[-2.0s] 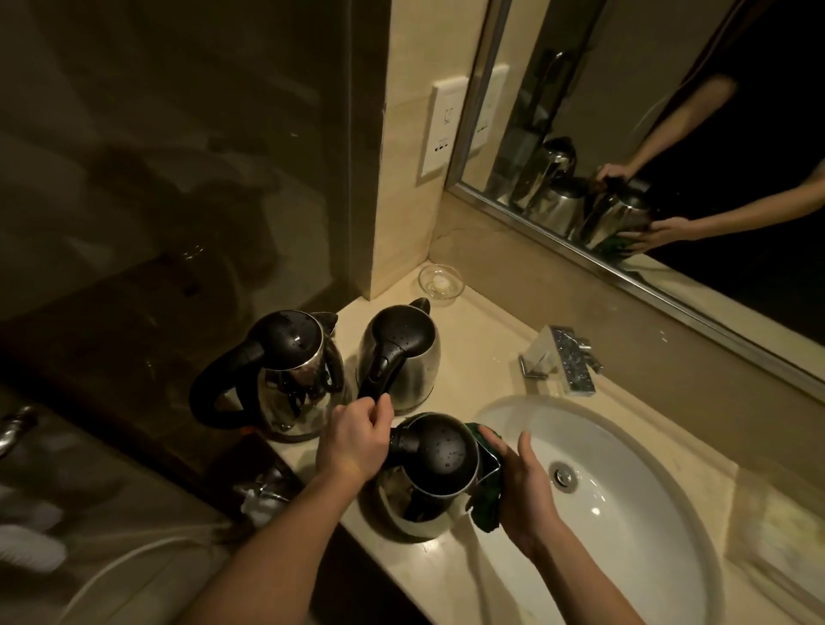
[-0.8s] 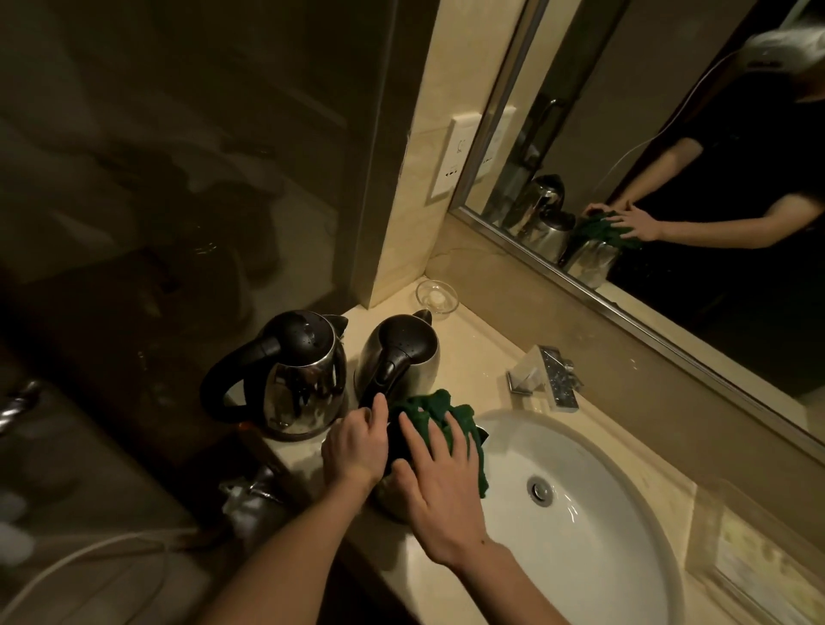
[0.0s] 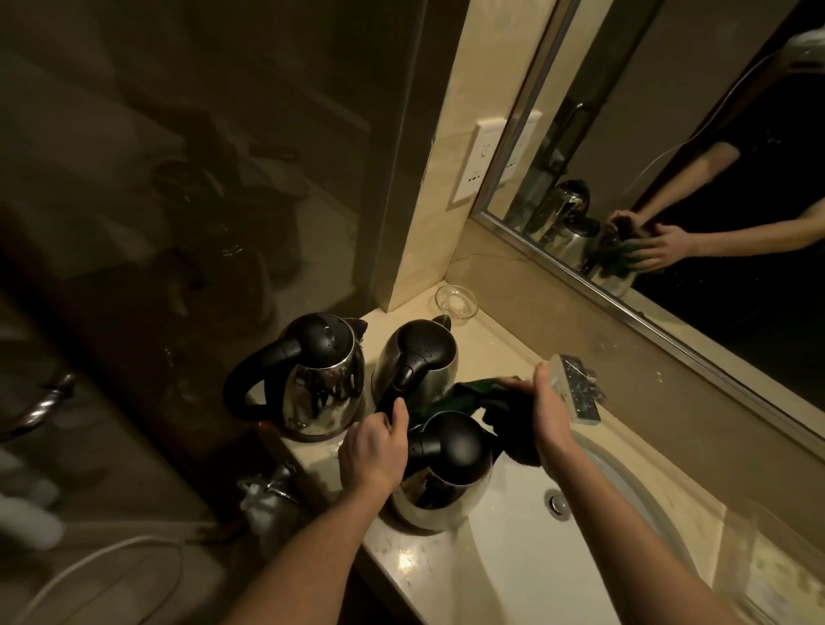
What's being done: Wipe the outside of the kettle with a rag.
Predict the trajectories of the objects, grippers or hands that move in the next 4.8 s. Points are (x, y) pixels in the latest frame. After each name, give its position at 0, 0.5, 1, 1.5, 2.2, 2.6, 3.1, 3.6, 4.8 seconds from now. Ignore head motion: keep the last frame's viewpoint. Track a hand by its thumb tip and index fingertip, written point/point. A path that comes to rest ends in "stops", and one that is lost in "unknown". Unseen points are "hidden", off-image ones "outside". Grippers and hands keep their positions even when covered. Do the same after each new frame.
shiny steel kettle with orange switch: (442, 470) (438, 471) (477, 447) (519, 382) (516, 343) (508, 350) stops
brushed steel kettle with black spout: (416, 362) (416, 362) (416, 362) (416, 362) (416, 362) (416, 362) (420, 385) (428, 421) (433, 422)
dark green rag: (500, 412) (487, 496) (522, 466) (529, 420) (523, 405) (495, 444) (486, 471) (440, 458) (432, 476)
left hand: (397, 396)/(401, 434) (397, 397)/(404, 429) (441, 369)/(453, 411) (493, 322)/(505, 356) (508, 333)/(507, 345) (404, 345)/(401, 354) (389, 353)/(385, 370) (390, 399)/(386, 407) (391, 390)/(384, 415)
right hand: (540, 364)/(492, 385) (528, 449)/(482, 445) (558, 429)/(527, 420) (561, 398)/(541, 395) (559, 385)/(529, 382) (533, 414)/(508, 417) (526, 438)/(496, 437) (483, 417)/(448, 421) (476, 430)/(432, 440)

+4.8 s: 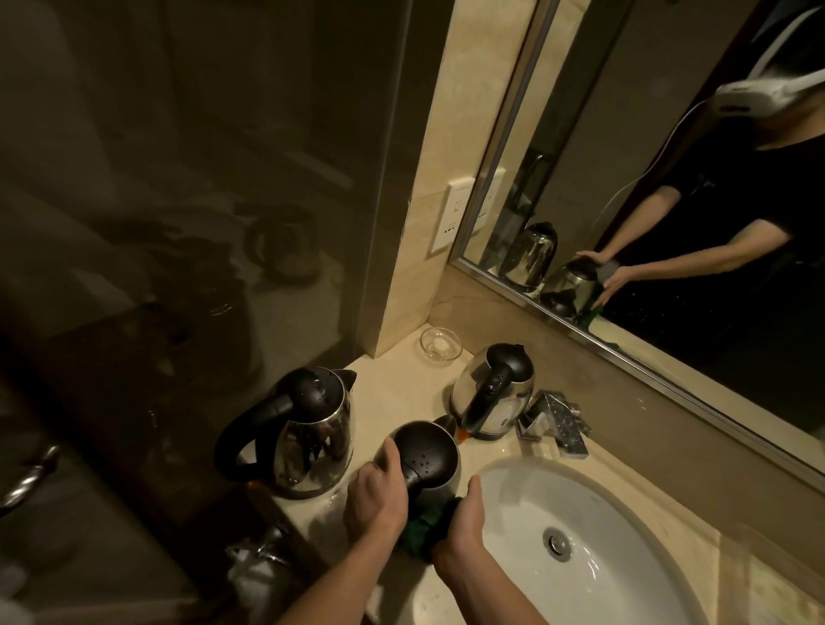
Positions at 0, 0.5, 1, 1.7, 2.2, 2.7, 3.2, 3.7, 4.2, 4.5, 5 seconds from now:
brushed steel kettle with black spout: (425, 469) (423, 470) (421, 471) (424, 473) (425, 476) (424, 474) (421, 473) (422, 477) (423, 483) (424, 485) (424, 490)
dark green rag: (428, 526) (431, 514) (425, 526) (438, 525) (443, 530) (451, 511) (457, 503) (457, 520) (471, 509) (470, 522) (475, 495)
left hand: (383, 439)/(377, 465) (383, 438)/(379, 463) (386, 438)/(377, 462) (399, 427)/(387, 461) (400, 425)/(388, 458) (383, 428)/(381, 458) (381, 423)/(381, 465) (384, 421)/(377, 465) (390, 423)/(378, 464) stops
right hand: (468, 474)/(426, 487) (468, 468)/(434, 475) (470, 480)/(431, 488) (477, 477)/(440, 487) (477, 472)/(442, 492) (478, 450)/(446, 464) (480, 441)/(447, 456) (486, 464)/(456, 475) (496, 458)/(463, 464) (499, 458)/(463, 473) (493, 436)/(452, 448)

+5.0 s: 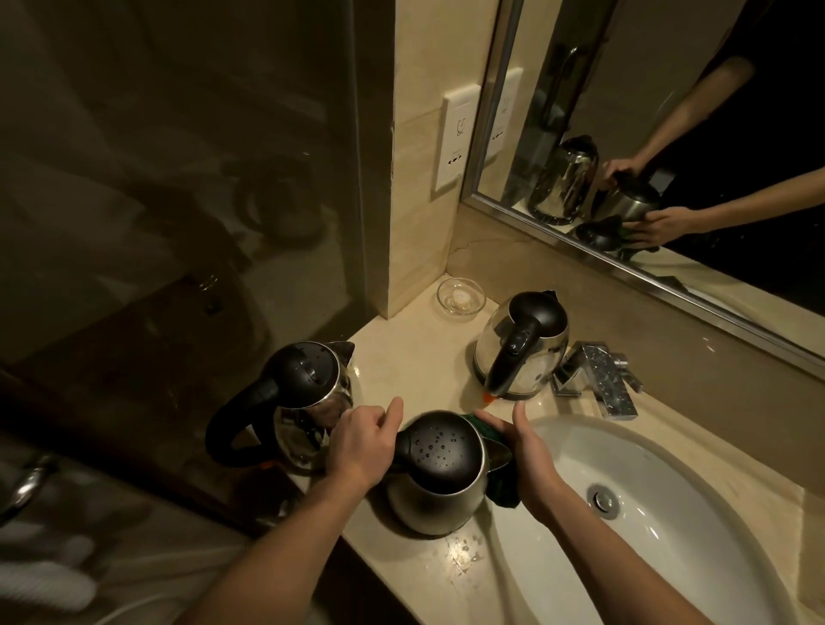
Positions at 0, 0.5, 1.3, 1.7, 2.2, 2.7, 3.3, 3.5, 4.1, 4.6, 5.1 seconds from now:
brushed steel kettle with black spout: (438, 470) (439, 474) (439, 477) (439, 478) (438, 477) (438, 479) (437, 479) (435, 478) (414, 496) (438, 475) (438, 459)
dark green rag: (500, 469) (495, 444) (467, 419) (450, 417) (427, 413) (419, 411) (435, 410) (447, 415) (440, 445) (488, 438) (466, 515)
left hand: (397, 397)/(381, 441) (396, 398)/(383, 438) (391, 401)/(382, 436) (389, 399)/(383, 435) (390, 399)/(381, 435) (389, 399)/(385, 433) (392, 392)/(380, 434) (392, 387)/(379, 433) (392, 382)/(387, 421) (391, 386)/(383, 428) (373, 389)/(379, 423)
right hand: (518, 403)/(473, 417) (512, 389)/(465, 412) (475, 372)/(436, 405) (458, 372)/(425, 410) (429, 372)/(408, 418) (407, 364)/(394, 419) (435, 373)/(412, 417) (445, 382)/(416, 411) (418, 578)/(407, 490) (464, 366)/(434, 404) (505, 451)/(459, 452)

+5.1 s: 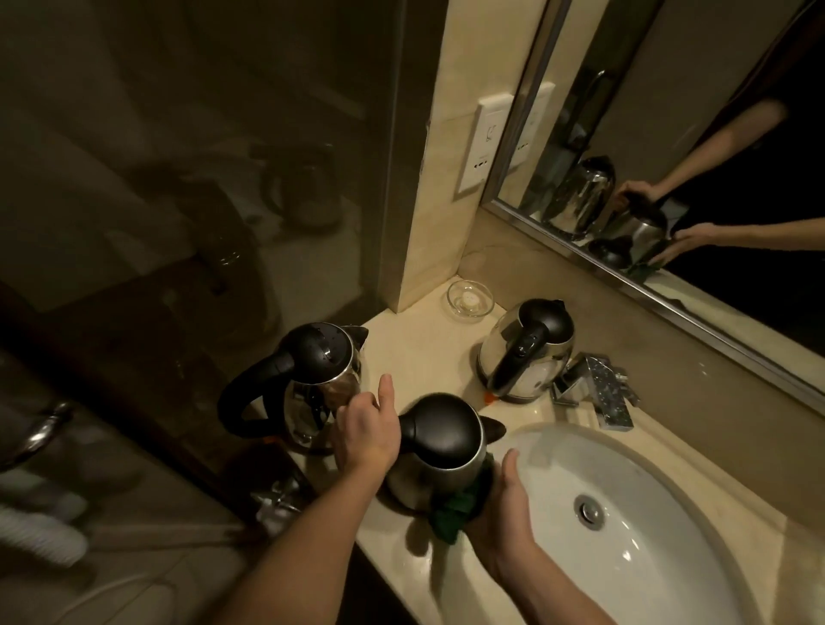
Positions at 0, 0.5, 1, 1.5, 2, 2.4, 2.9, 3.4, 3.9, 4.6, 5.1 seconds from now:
brushed steel kettle with black spout: (436, 451) (441, 400) (447, 351) stops
polished steel kettle with large black handle: (313, 385) (313, 385) (313, 385) (313, 385) (313, 385) (313, 385) (321, 388) (332, 394) (339, 396) stops
dark green rag: (462, 505) (441, 440) (451, 385) (449, 387) (465, 417) (447, 437) (416, 463) (361, 439) (329, 457) stops
left hand: (384, 373)/(384, 409) (409, 370)/(401, 393) (425, 318)/(419, 351) (429, 312)/(422, 344) (463, 343)/(428, 345) (343, 340)/(318, 343) (244, 332)/(245, 346) (274, 362)/(289, 396) (270, 362)/(301, 413) (267, 367)/(284, 398) (270, 368)/(287, 402)
right hand: (505, 447)/(459, 445) (472, 398)/(450, 407) (478, 348)/(461, 359) (478, 343)/(465, 355) (430, 410)/(454, 399) (395, 449)/(440, 422) (409, 424)/(418, 442) (402, 374)/(373, 391) (370, 382)/(323, 407) (362, 371)/(326, 389) (378, 378)/(335, 398)

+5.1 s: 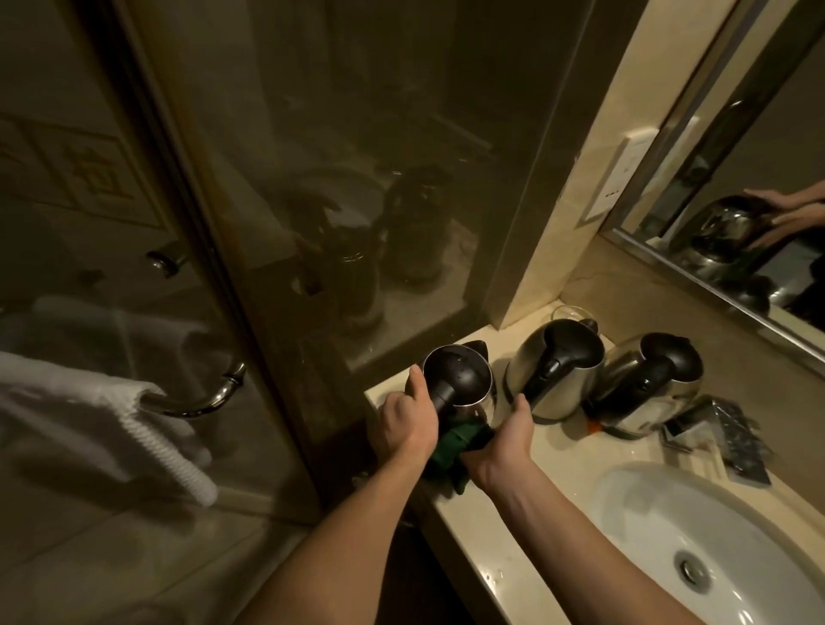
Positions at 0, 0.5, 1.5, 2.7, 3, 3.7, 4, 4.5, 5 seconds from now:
dark green rag: (455, 451) (457, 459) (474, 430) (487, 420) (482, 424) (490, 404) (495, 378) (494, 382) hidden
left hand: (412, 365)/(414, 399) (413, 362)/(409, 395) (414, 355)/(404, 386) (410, 349)/(404, 372) (408, 341)/(404, 370) (407, 338)/(401, 366) (408, 340)/(402, 369) stops
right hand: (509, 389)/(460, 402) (508, 395)/(463, 422) (518, 368)/(483, 394) (509, 349)/(482, 381) (516, 355)/(480, 386) (513, 333)/(484, 365) (513, 308)/(480, 340) (484, 303)/(459, 348) (449, 310)/(435, 350)

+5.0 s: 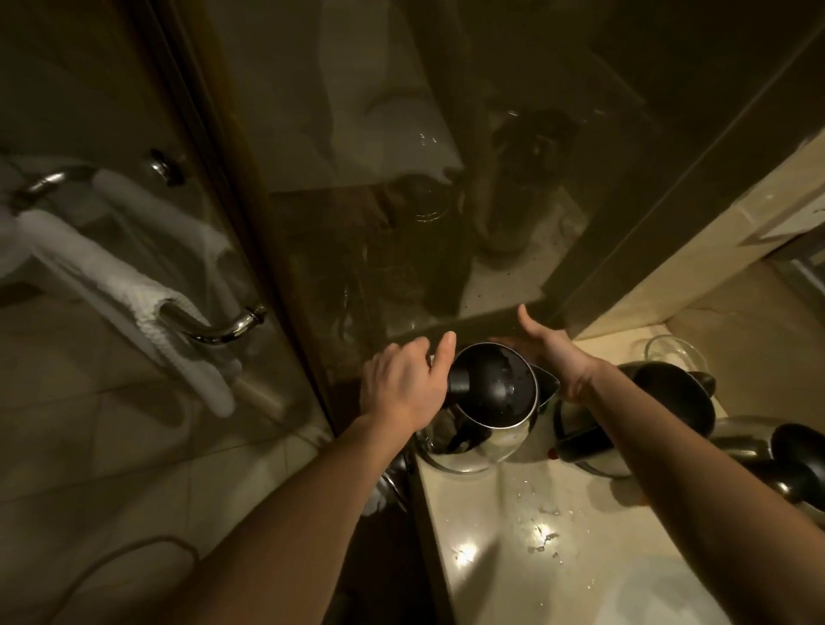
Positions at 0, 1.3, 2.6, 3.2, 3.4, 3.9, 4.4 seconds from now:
polished steel kettle with large black handle: (480, 403) (488, 412) (478, 420) (447, 437) (446, 434) (458, 435) (476, 424)
dark green rag: hidden (488, 350) (514, 364) (499, 372) (501, 372) (497, 367) (604, 419)
left hand: (449, 333)/(436, 368) (443, 322)/(431, 373) (436, 306)/(425, 342) (443, 307)/(417, 340) (446, 308)/(416, 342) (446, 310)/(417, 344) (441, 308)/(422, 350)
right hand: (519, 308)/(487, 347) (493, 292)/(456, 337) (506, 328)/(474, 334) (433, 487)/(459, 382) (428, 446)/(459, 360) (444, 416)/(482, 345) (687, 344)/(615, 355)

